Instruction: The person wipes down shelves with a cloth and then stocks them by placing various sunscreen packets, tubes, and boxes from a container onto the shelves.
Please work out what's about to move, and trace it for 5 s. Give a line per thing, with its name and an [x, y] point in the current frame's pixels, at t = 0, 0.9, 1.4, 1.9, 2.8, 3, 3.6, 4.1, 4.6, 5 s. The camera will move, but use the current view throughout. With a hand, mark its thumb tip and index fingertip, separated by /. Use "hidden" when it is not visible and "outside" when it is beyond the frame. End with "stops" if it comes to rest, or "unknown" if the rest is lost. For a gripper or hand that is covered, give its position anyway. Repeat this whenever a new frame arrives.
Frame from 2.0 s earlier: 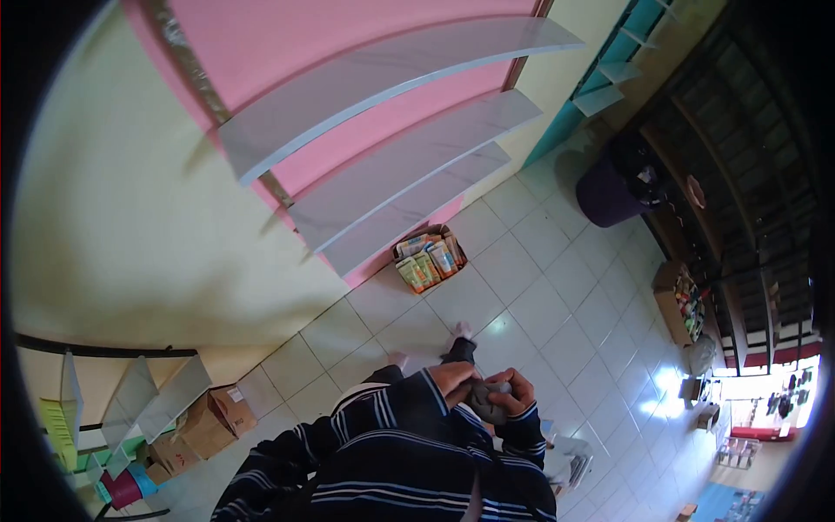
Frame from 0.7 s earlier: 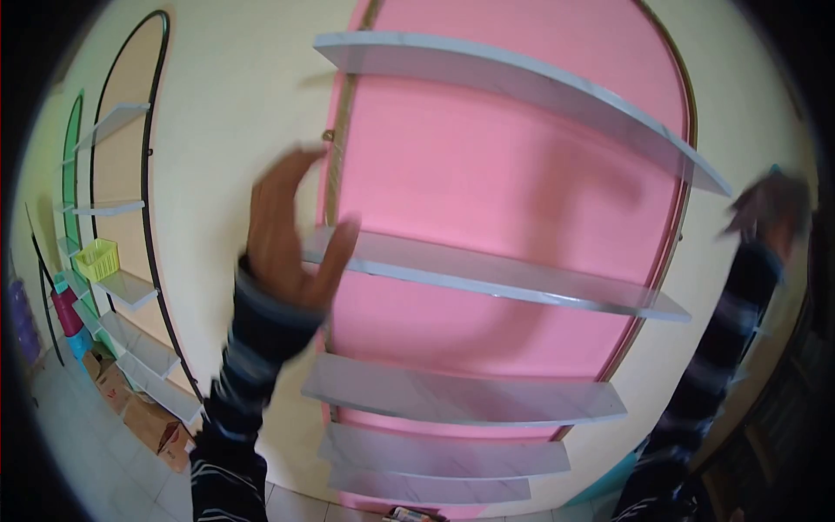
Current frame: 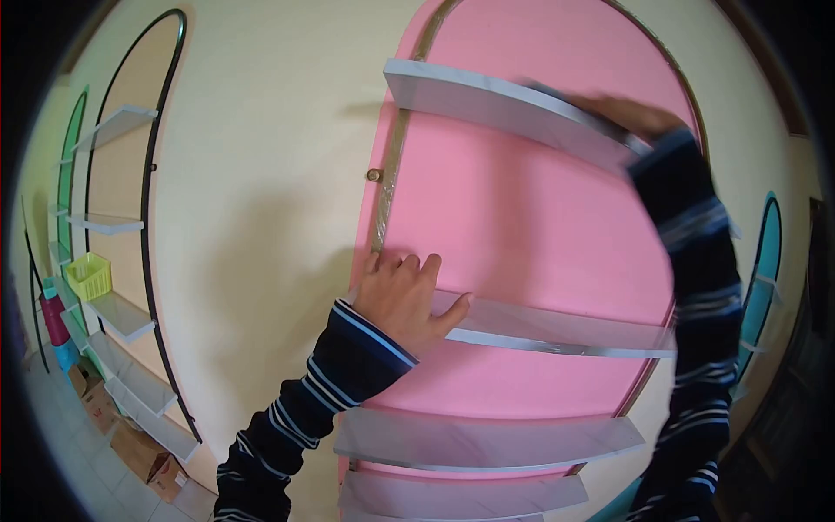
gray cloth: [555, 94] [699, 192] [615, 116] [677, 169] [601, 340] [439, 324] [474, 314] [593, 326] [599, 335] [625, 323]
left hand: [455, 299]/[426, 262] [448, 292]/[424, 274] [447, 295]/[423, 279] [450, 292]/[428, 280] [409, 301]/[403, 255] [409, 298]/[386, 249] [404, 301]/[369, 251] [405, 309]/[366, 261] [415, 313]/[374, 256] [427, 316]/[393, 255]
right hand: [626, 123]/[618, 136] [671, 155]/[663, 166] [584, 84]/[573, 116] [676, 160]/[664, 163] [596, 348]/[587, 322] [453, 329]/[433, 320] [514, 325]/[490, 316] [598, 341]/[583, 331] [621, 309]/[628, 336] [636, 335]/[629, 312]

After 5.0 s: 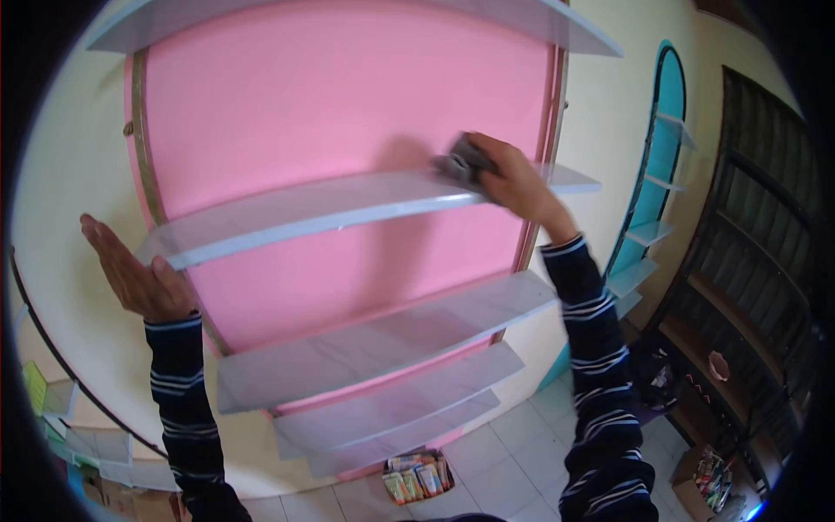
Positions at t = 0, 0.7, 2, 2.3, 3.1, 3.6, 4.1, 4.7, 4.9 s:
gray cloth: [465, 163] [432, 298] [324, 422] [429, 389] [435, 507] [402, 429] outside [398, 512] [375, 505]
left hand: [151, 252]/[96, 215] [220, 398]/[198, 378] [220, 402]/[192, 386] [222, 400]/[197, 383] outside outside outside [395, 508]/[392, 509] [372, 504]/[368, 503]
right hand: [484, 174]/[465, 148] [412, 318]/[419, 316] [326, 444]/[318, 437] [432, 403]/[425, 397] [453, 498]/[445, 499] [413, 441]/[405, 437] [430, 519]/[425, 521] [414, 483]/[419, 480] [415, 476]/[416, 472]

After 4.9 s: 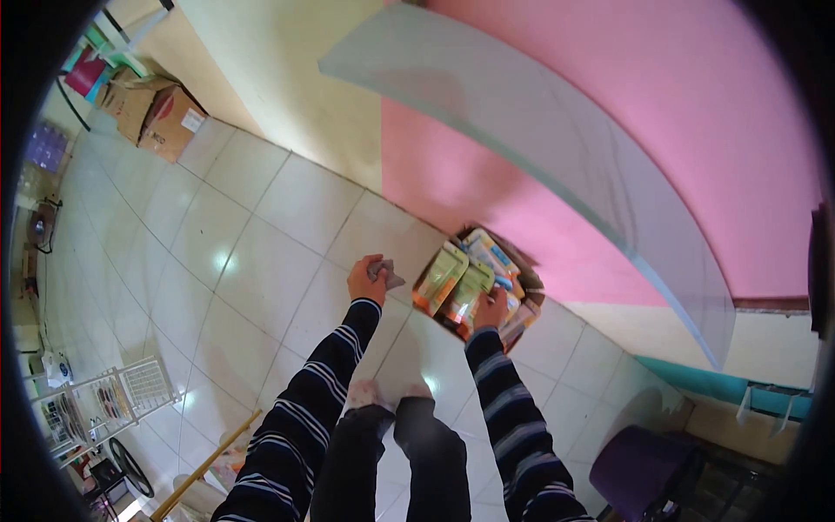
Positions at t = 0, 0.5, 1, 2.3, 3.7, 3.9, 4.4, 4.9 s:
gray cloth: [385, 273] [297, 98] [318, 38] [236, 242] [246, 128] [261, 87] [273, 106] [264, 122]
green sunscreen packet: [467, 295] [597, 80] outside outside outside stops
green sunscreen packet: [441, 277] [441, 277] [441, 277] [441, 277] [557, 307] [696, 115] outside outside
left hand: [383, 267]/[380, 260] [296, 72]/[296, 90] [342, 21]/[339, 7] [229, 205]/[235, 203] [270, 89]/[266, 65] [287, 43]/[287, 26] [284, 67]/[288, 59] [276, 84]/[283, 80]
right hand: [483, 292]/[490, 288] [639, 137]/[659, 151] outside outside [573, 324]/[588, 314] [716, 208]/[718, 194] outside [446, 4]/[461, 7]

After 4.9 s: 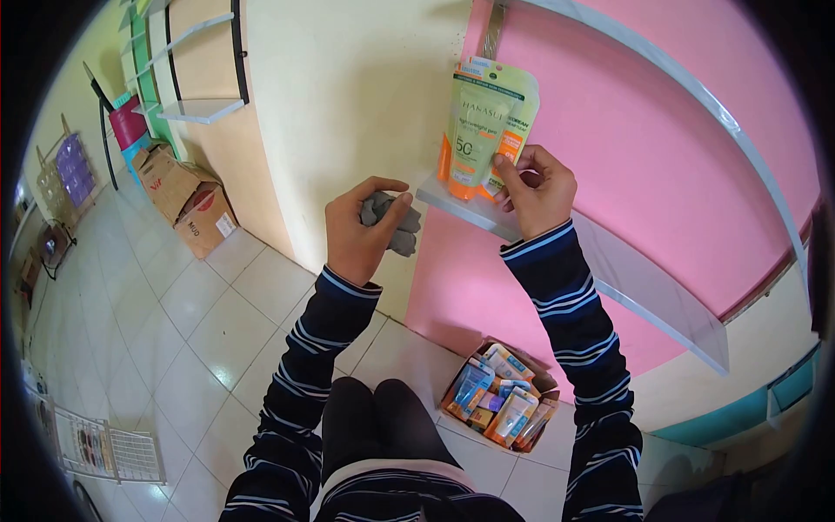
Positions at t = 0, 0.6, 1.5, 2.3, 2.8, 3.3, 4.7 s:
gray cloth: [391, 221] [345, 354] [343, 355] [343, 360] [343, 363] [332, 367] [343, 365]
green sunscreen packet: [487, 137] [465, 170] stops
blue sunscreen packet: [470, 389] [470, 389] [588, 162] [567, 152] [564, 152] [580, 102] [580, 102]
blue sunscreen packet: hidden hidden [474, 378] [474, 378] [474, 378] [474, 378] [569, 170]
left hand: [408, 197]/[407, 195] [355, 336]/[351, 327] [357, 342]/[355, 334] unknown
right hand: [499, 161]/[505, 162] [472, 396]/[486, 392] [594, 186]/[598, 185] [574, 175]/[577, 174] [572, 173]/[577, 175] [632, 260]/[637, 249] [581, 181]/[582, 187]

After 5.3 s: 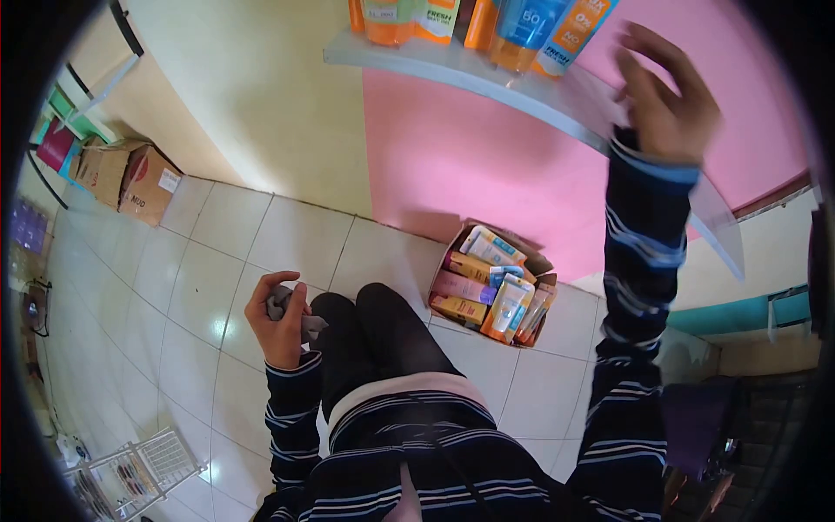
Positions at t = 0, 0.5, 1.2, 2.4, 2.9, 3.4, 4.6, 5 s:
gray cloth: [291, 309] [304, 310] hidden [353, 338] [341, 312] [336, 299] [345, 322] [345, 329]
pink tube with purple cap: [462, 287] [456, 285] [433, 264] [339, 324] [358, 287] [370, 255] [387, 258] [387, 258]
yellow box with pink end: [458, 308] [458, 308] hidden [456, 292] [384, 283] [385, 246] [407, 257] [407, 257]
white and orange sunscreen packet: [508, 308] [508, 308] [508, 308] [508, 308] [508, 308] [508, 308] [748, 150] [660, 37]
left hand: [302, 285]/[298, 278] [317, 285]/[312, 280] [433, 299]/[433, 276] [366, 339]/[363, 313] [370, 282]/[371, 281] [323, 289]/[320, 278] [351, 302]/[338, 290] [349, 310]/[338, 299]
right hand: [633, 59]/[641, 47] [467, 301]/[476, 281] [451, 347]/[450, 273] [458, 312]/[471, 289] [375, 311]/[389, 286] [366, 262]/[377, 259] [713, 123]/[759, 115] [601, 26]/[688, 28]

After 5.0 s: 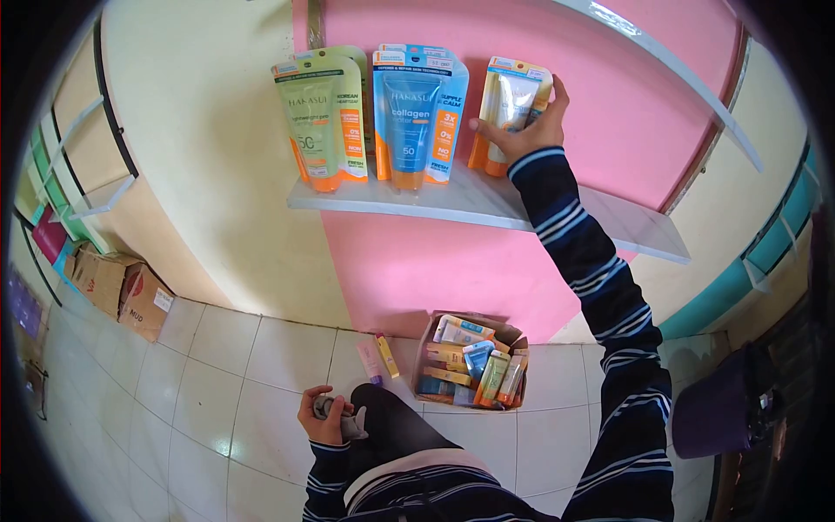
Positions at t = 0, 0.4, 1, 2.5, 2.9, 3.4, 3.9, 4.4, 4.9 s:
white and orange sunscreen packet: [510, 115] [506, 117] [485, 100] stops
green sunscreen packet: [492, 378] [492, 378] [492, 378] [528, 130] [518, 141] stops
white and orange sunscreen packet: [514, 378] [514, 378] [514, 378] [514, 378] [514, 378] [511, 365] [677, 232] [613, 155] [613, 155]
right hand: [474, 124]/[545, 83] [476, 145]/[516, 113] [502, 342]/[523, 329] [488, 153]/[551, 131] [513, 187]/[573, 175] [498, 378]/[523, 368] [657, 253]/[671, 221] [612, 176]/[617, 151] [609, 173]/[613, 153]

